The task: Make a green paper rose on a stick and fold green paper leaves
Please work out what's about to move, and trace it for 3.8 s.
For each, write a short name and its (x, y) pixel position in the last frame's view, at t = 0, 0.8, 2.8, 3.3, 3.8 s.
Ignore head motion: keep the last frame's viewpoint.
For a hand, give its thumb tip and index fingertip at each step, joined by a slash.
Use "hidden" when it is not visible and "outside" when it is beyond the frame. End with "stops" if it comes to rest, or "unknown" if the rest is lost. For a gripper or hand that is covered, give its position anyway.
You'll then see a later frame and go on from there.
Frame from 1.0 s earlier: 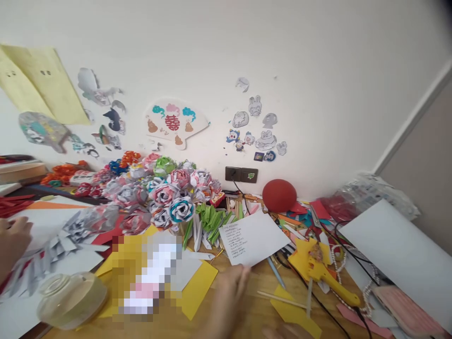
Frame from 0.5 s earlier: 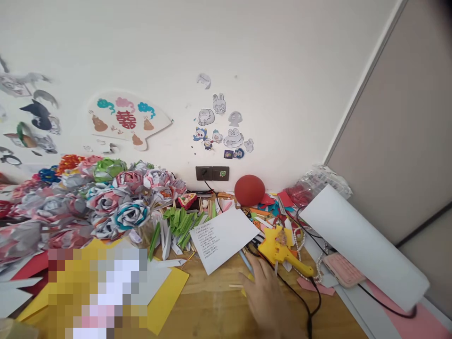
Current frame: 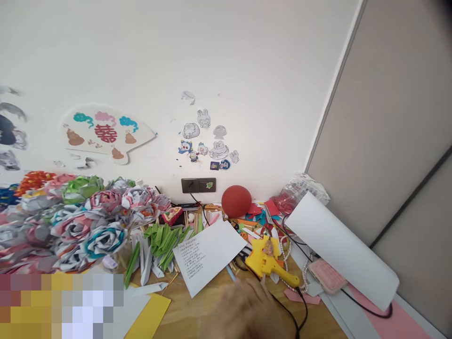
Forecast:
white paper sheet with handwriting: (208, 255) (209, 249) (273, 245) stops
yellow hot glue gun: (265, 261) (266, 256) (253, 264) stops
left hand: (232, 302)/(239, 285) (200, 277)/(209, 267) (194, 279)/(201, 256) (171, 276)/(185, 263) (190, 273)/(194, 262)
right hand: (246, 307)/(237, 287) (280, 268)/(278, 248) unknown

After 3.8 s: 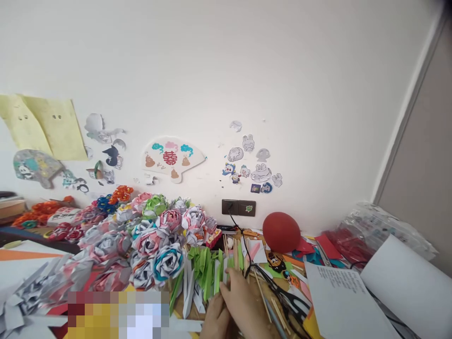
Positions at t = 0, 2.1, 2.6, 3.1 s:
folded green paper leaf: hidden (232, 303) (225, 309) (232, 308)
left hand: (233, 313)/(238, 299) (223, 290)/(228, 285) (222, 280)/(234, 297) (232, 280)/(238, 288)
right hand: (225, 283)/(223, 272) (235, 280)/(229, 281) (231, 284)/(227, 288) (235, 279)/(230, 282)

